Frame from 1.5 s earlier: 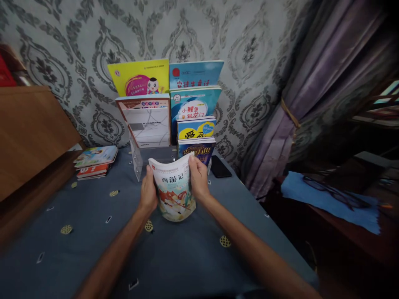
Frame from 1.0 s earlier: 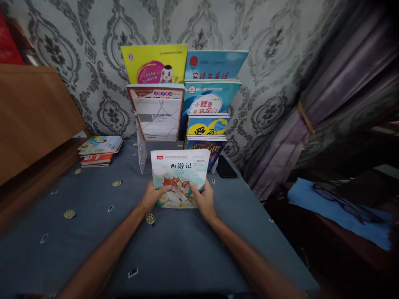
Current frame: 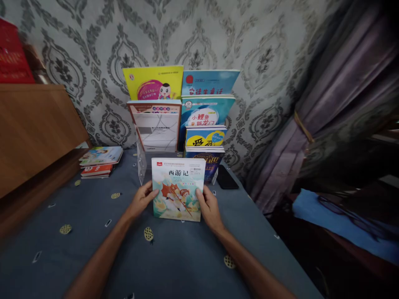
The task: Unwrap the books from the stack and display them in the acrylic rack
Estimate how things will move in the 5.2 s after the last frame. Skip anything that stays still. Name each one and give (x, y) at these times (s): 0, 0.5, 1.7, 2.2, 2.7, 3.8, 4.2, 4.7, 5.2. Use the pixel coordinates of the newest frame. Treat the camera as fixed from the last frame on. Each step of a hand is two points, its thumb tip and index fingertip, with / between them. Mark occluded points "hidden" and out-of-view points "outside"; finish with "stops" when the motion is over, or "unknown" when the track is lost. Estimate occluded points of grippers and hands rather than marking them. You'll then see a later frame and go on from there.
white and green Journey to the West (西游记) book: (178, 189) (171, 183) (163, 121) (159, 119) (158, 126) (161, 129) (161, 130) (158, 130) (158, 130)
left hand: (160, 190)/(164, 184) (153, 186)/(156, 184) (140, 123)/(139, 119) (139, 122)/(139, 122) (137, 130)/(138, 130) (139, 133)/(142, 138) (142, 126)/(140, 120) (140, 122)/(142, 117) (141, 123)/(143, 117)
right hand: (197, 189)/(190, 187) (188, 185)/(187, 186) (179, 122)/(179, 112) (176, 121)/(175, 111) (177, 115)/(174, 109) (174, 129)/(173, 121) (175, 130)/(173, 120) (173, 131)/(172, 121) (166, 131)/(168, 121)

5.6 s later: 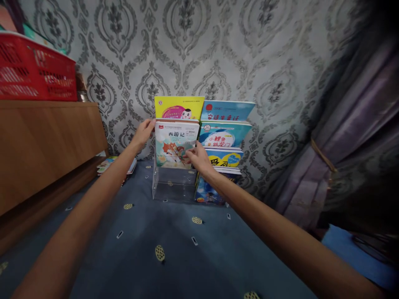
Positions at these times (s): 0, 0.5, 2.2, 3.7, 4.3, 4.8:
small light blue book with a girl on the cover: (113, 164) (113, 164) (122, 162) (119, 168) (117, 175) (119, 195)
left hand: (156, 120)/(157, 127) (158, 133)/(153, 129) (132, 170)/(128, 169) (121, 180)/(120, 173) (116, 187)/(121, 180) (130, 189)/(124, 190)
right hand: (186, 151)/(188, 142) (185, 158)/(188, 145) (185, 224)/(177, 224) stops

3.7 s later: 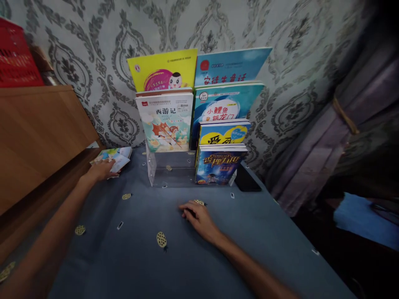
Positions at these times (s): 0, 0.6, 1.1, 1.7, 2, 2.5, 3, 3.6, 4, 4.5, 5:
small light blue book with a girl on the cover: (110, 159) (108, 167) (112, 189) (116, 198) (124, 205) (132, 209) (146, 224) (182, 229) (189, 228) stops
left hand: (116, 171)/(114, 164) (111, 179)/(116, 172) (125, 180)/(120, 181) (111, 185)/(106, 181) (115, 196)/(109, 196) (125, 197)/(126, 191) (132, 213)/(131, 211) (162, 230)/(158, 227) (168, 211)/(168, 202) (176, 209)/(180, 198) (177, 209)/(173, 197)
right hand: (185, 211)/(177, 211) (185, 211)/(177, 211) (185, 211)/(177, 212) (185, 211)/(177, 212) (184, 211)/(176, 211) (184, 212)/(176, 212) (185, 211)/(177, 208) (192, 208)/(185, 204) (194, 209)/(187, 203) (181, 213)/(176, 201) (185, 209)/(187, 194)

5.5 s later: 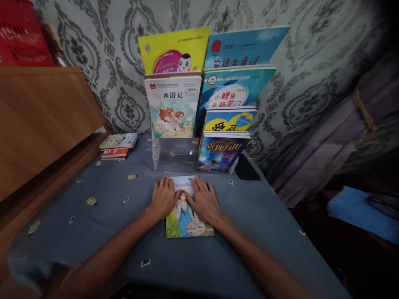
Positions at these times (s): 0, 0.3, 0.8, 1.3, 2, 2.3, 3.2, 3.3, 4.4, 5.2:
left hand: (178, 190)/(172, 180) (178, 190)/(172, 180) (169, 185)/(170, 178) (168, 185)/(171, 179) (168, 186)/(168, 184) (164, 183)/(168, 180) (160, 183)/(167, 181) (160, 183)/(167, 181) (153, 232)/(170, 234) (200, 232)/(212, 235)
right hand: (186, 192)/(191, 179) (187, 195)/(191, 182) (188, 206)/(190, 192) (194, 225)/(186, 211) (198, 218)/(191, 207) (188, 226)/(180, 217) (177, 188)/(173, 180) (185, 186)/(182, 179) (196, 186)/(190, 179) (198, 184)/(192, 178)

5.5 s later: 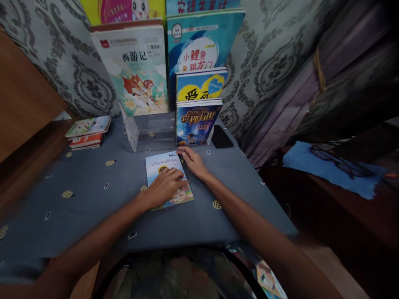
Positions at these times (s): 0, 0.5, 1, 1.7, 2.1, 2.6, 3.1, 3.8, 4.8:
small light blue book with a girl on the cover: (167, 179) (167, 180) (164, 179) (145, 176) (149, 176) (178, 167) stops
left hand: (179, 185)/(188, 184) (171, 158)/(178, 156) (182, 170)/(180, 161) (155, 181)/(152, 166) (152, 191)/(150, 170) (176, 182)/(178, 162) (154, 160)/(162, 156) (156, 161)/(162, 157) (152, 176)/(160, 168)
right hand: (182, 152)/(176, 148) (183, 151)/(177, 147) (182, 151)/(177, 147) (175, 161)/(170, 162) (178, 173)/(174, 174) (195, 175)/(194, 171) (157, 187)/(155, 179) (157, 178)/(158, 179) (157, 177)/(157, 178)

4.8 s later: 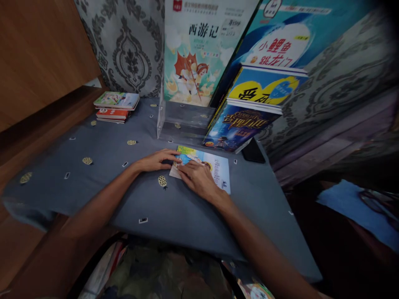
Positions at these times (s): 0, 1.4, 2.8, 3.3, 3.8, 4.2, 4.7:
left hand: (172, 167)/(182, 163) (173, 174)/(184, 163) (205, 187)/(212, 176) stops
right hand: (179, 171)/(177, 172) (185, 179)/(181, 176) (224, 197)/(217, 186) (228, 196)/(220, 195) (230, 192)/(224, 196) (228, 196)/(218, 191) (225, 202)/(222, 190)

